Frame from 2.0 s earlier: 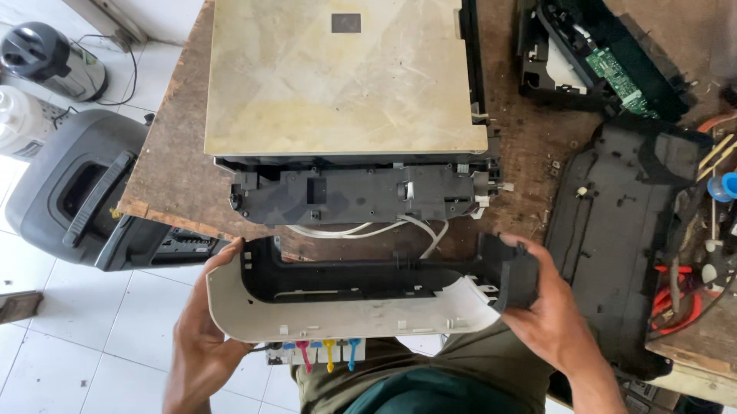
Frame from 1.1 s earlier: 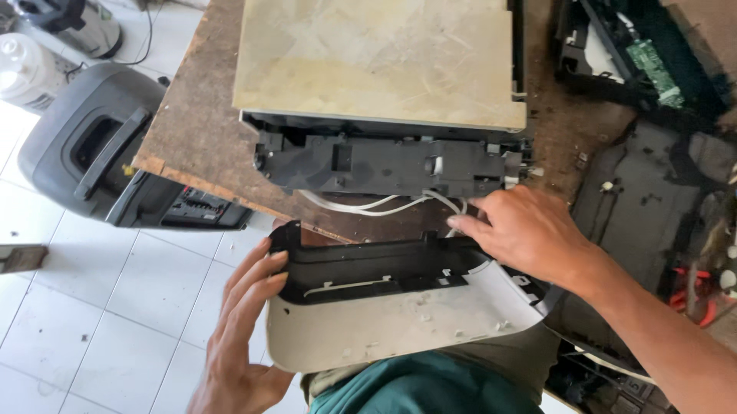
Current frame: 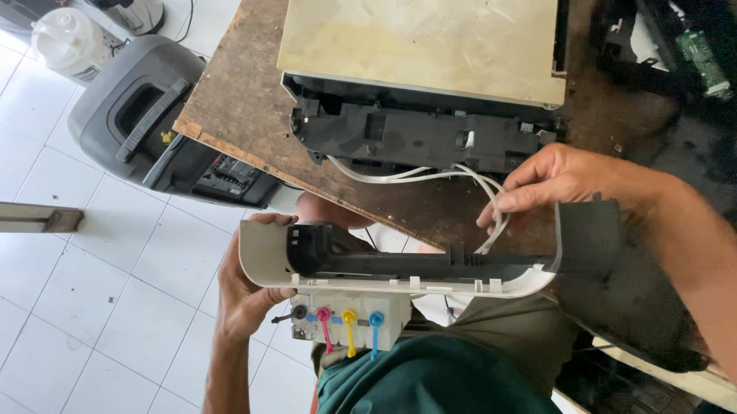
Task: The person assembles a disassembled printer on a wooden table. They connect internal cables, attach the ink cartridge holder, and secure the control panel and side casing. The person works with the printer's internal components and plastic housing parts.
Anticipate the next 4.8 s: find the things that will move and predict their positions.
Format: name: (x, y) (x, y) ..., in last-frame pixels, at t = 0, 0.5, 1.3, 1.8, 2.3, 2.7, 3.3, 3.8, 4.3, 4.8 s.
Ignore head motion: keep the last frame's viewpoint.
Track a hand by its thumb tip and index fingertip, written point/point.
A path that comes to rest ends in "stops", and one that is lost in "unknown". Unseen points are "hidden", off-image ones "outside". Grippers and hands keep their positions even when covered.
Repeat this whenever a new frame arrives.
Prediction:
white side casing with ink tanks: (409, 274) (394, 283) (391, 282) (398, 270) (400, 270) (403, 273) (379, 291) (376, 303) (351, 313) (333, 308)
translucent ink tube ribbon: (451, 173) (457, 172) (448, 191) (453, 189) (453, 188) (451, 193) (434, 186) (444, 181) (426, 170) (416, 181)
left hand: (293, 297)/(273, 224) (281, 300)/(265, 222) (283, 299)/(269, 222) (301, 285)/(286, 209) (302, 282)/(285, 206) (310, 283)/(291, 209) (287, 309)/(267, 235) (283, 318)/(263, 242) (278, 328)/(250, 259) (266, 320)/(246, 252)
right hand: (500, 217)/(480, 227) (494, 224)/(474, 235) (487, 227)/(469, 222) (498, 215)/(487, 216) (495, 216)/(482, 210) (490, 217)/(478, 211) (479, 207)/(471, 210) (487, 207)/(480, 203) (492, 199)/(489, 199) (476, 209)/(475, 204)

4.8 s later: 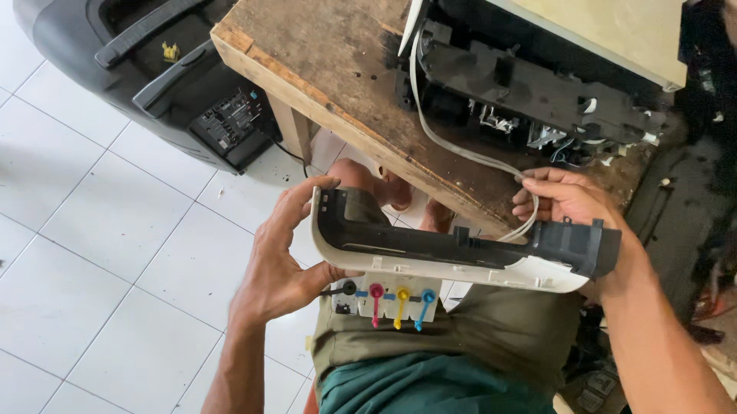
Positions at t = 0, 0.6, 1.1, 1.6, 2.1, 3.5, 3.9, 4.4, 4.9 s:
white side casing with ink tanks: (455, 260) (452, 267) (432, 251) (542, 208) (550, 193) (511, 205) (514, 203) (492, 216) (490, 174)
translucent ink tube ribbon: (472, 155) (450, 167) (414, 163) (414, 163) (414, 163) (332, 237) (297, 130) (386, 97) (351, 40)
left hand: (363, 271)/(337, 189) (342, 280)/(314, 196) (324, 266)/(285, 173) (444, 186)/(413, 91) (446, 159)/(423, 69) (350, 199)/(351, 206) (309, 151)/(314, 147) (376, 153)/(365, 118) (358, 114)/(354, 74)
right hand: (528, 191)/(523, 187) (517, 198)/(502, 192) (512, 163)/(487, 165) outside/(654, 191) outside/(665, 198) outside/(677, 217) (715, 171)/(657, 209) (684, 179)/(637, 221) (657, 151)/(638, 169)

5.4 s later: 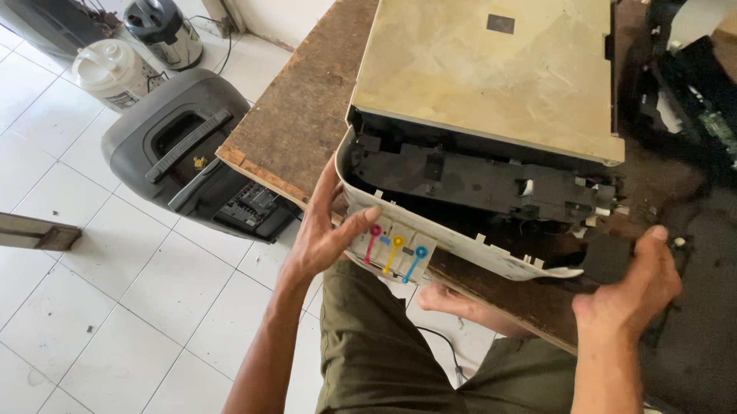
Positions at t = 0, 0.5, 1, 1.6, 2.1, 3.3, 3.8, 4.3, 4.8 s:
white side casing with ink tanks: (466, 244) (476, 228) (479, 215) (469, 214) (474, 218) (457, 215) (444, 211) (491, 211) (486, 212)
left hand: (375, 212)/(352, 150) (389, 205)/(373, 155) (402, 199)/(371, 143) (355, 201)/(346, 165) (364, 210)/(360, 172) (356, 203)/(362, 190) (344, 202)/(352, 199) (541, 166)/(538, 98) (558, 160)/(568, 104)
right hand: (658, 238)/(631, 246) (602, 253)/(637, 219) (602, 231)/(635, 200) (525, 244)/(614, 220) (516, 247)/(601, 220) (509, 257)/(577, 232) (514, 250)/(574, 224) (530, 241)/(591, 207) (528, 236)/(592, 204)

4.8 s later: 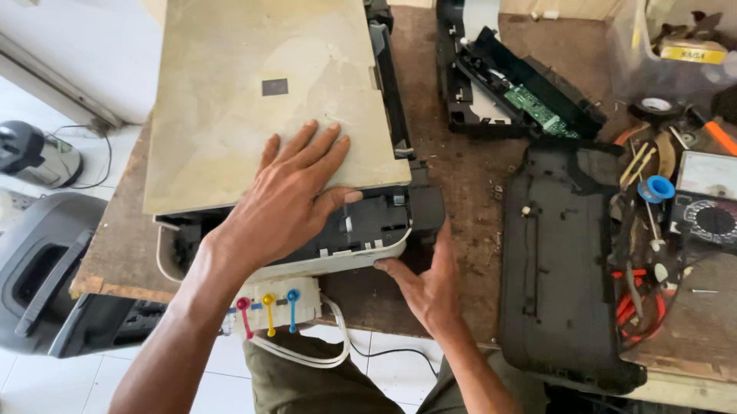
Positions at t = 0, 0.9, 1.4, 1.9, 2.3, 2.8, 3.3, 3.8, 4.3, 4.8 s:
white side casing with ink tanks: (309, 267) (306, 268) (337, 260) (421, 240) (409, 259) (409, 259) (409, 259) (437, 251) (434, 247) (439, 229)
translucent ink tube ribbon: (302, 361) (302, 361) (302, 361) (302, 361) (302, 361) (445, 374) (332, 374) (351, 371) (383, 341) (383, 341)
printer body with beige lid: (276, 121) (271, 114) (276, 120) (300, 134) (303, 148) stops
left hand: (352, 197)/(347, 141) (147, 144)/(219, 136) (171, 161)/(240, 162) (237, 228)/(262, 216) (238, 263)/(171, 220) (291, 303)/(280, 289) (308, 328)/(316, 319) (314, 309)/(321, 307) (301, 328)/(292, 317) (313, 296)/(302, 256)
right hand: (379, 260)/(425, 208) (365, 276)/(455, 229) (389, 254)/(478, 204) (448, 219)/(468, 157) (467, 291)/(479, 268) (361, 341)/(354, 325) (337, 372)/(332, 347) (374, 346)/(374, 316) (379, 343)/(410, 298) (371, 318)/(388, 275)

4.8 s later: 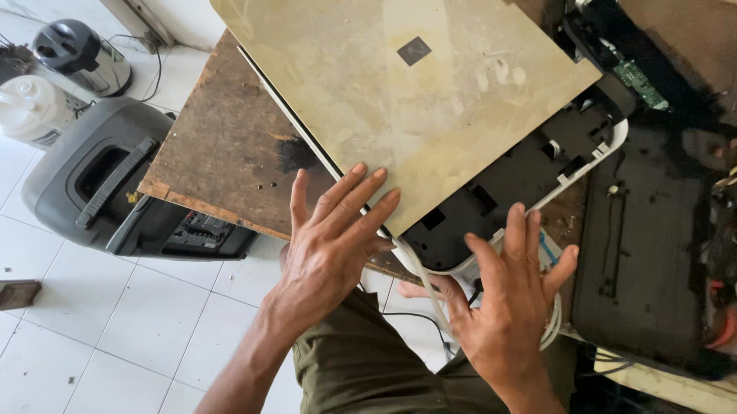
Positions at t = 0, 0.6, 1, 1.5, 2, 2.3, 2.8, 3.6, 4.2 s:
white side casing with ink tanks: (539, 205) (525, 217) (535, 218) (525, 218) (517, 219) (502, 224) (495, 233) stops
printer body with beige lid: (424, 87) (433, 73) (424, 85) stops
left hand: (398, 247)/(399, 204) (280, 19)/outside (281, 2)/outside outside (279, 1)/outside outside (432, 275)/(402, 224) (357, 253)/(366, 243) (340, 255)/(367, 237)
right hand: (444, 282)/(472, 242) (446, 289)/(528, 214) (458, 285)/(510, 214) (448, 285)/(506, 218) (448, 286)/(509, 219) (464, 291)/(531, 218) (676, 194)/(697, 172) (603, 113)/(664, 47) (610, 93)/(635, 93)

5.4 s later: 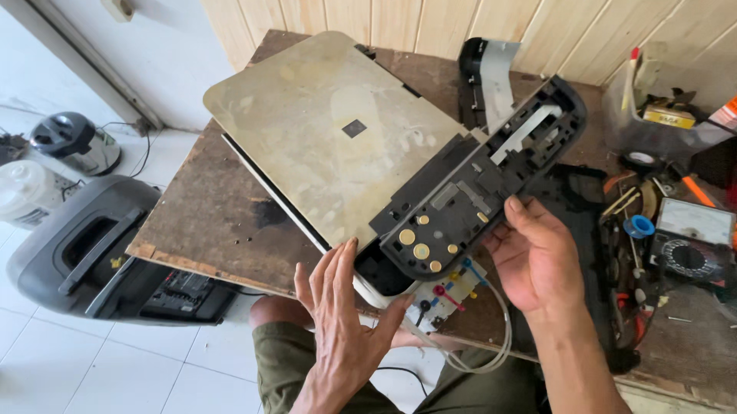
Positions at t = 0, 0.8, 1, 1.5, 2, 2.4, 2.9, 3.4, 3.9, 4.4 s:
black control panel with buttons and circuit board: (478, 184) (456, 242) (451, 231) (467, 192) (458, 177) (446, 183) (477, 187) (662, 170) (528, 216) (464, 231)
left hand: (408, 303)/(353, 253) (416, 330)/(375, 285) (412, 320)/(366, 276) (408, 302)/(362, 262) (406, 289)/(320, 231) (395, 286)/(330, 240) (431, 314)/(389, 272) (369, 299)/(351, 269) (414, 329)/(373, 271) (418, 322)/(364, 269)
right hand: (511, 211)/(506, 199) (499, 268)/(486, 259) (487, 253)/(479, 256) (503, 214)/(498, 208) (477, 219)/(468, 198) (510, 213)/(497, 212) (511, 217)/(504, 181) outside (574, 237)/(568, 223) (509, 252)/(511, 244)

